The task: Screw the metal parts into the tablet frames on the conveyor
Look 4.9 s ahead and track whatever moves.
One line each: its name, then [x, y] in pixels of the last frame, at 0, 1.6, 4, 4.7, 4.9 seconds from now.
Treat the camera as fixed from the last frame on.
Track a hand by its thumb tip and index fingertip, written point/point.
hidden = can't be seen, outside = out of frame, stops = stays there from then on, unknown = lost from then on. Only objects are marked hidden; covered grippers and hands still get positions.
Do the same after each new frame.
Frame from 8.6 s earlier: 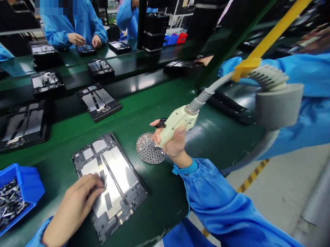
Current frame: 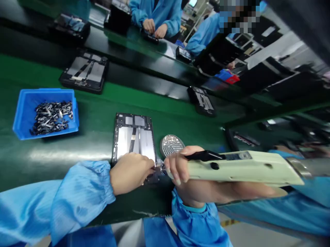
cream electric screwdriver: hidden [225, 138] [230, 203] [237, 142] [234, 140]
small metal part: hidden [111, 133] hidden [128, 114] [127, 113]
left hand: [150, 172]/[147, 173] [110, 129]/[111, 125] [146, 157]/[148, 159] [129, 114]/[124, 114] [126, 113]/[123, 112]

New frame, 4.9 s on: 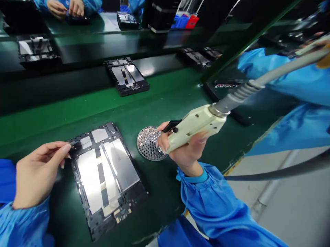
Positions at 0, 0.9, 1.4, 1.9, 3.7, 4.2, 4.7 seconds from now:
cream electric screwdriver: [193, 126] [93, 124] [18, 122] [25, 121] hidden hidden [239, 132]
black tablet frame: [107, 177] [107, 177] [107, 177] [107, 177] [78, 86] [75, 87] [68, 91]
left hand: [73, 145]/[69, 145] [74, 141]/[74, 144] [74, 141]/[78, 143] [75, 142]/[81, 141] [61, 100]/[51, 96] [68, 92]/[59, 91] [53, 97]/[45, 96]

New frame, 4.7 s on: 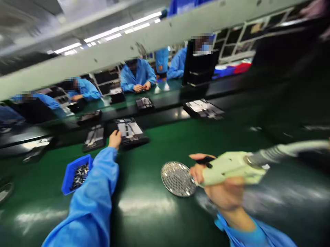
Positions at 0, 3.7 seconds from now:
black tablet frame: [130, 130] [164, 121]
left hand: [123, 132]/[120, 130] [155, 204]/[158, 214]

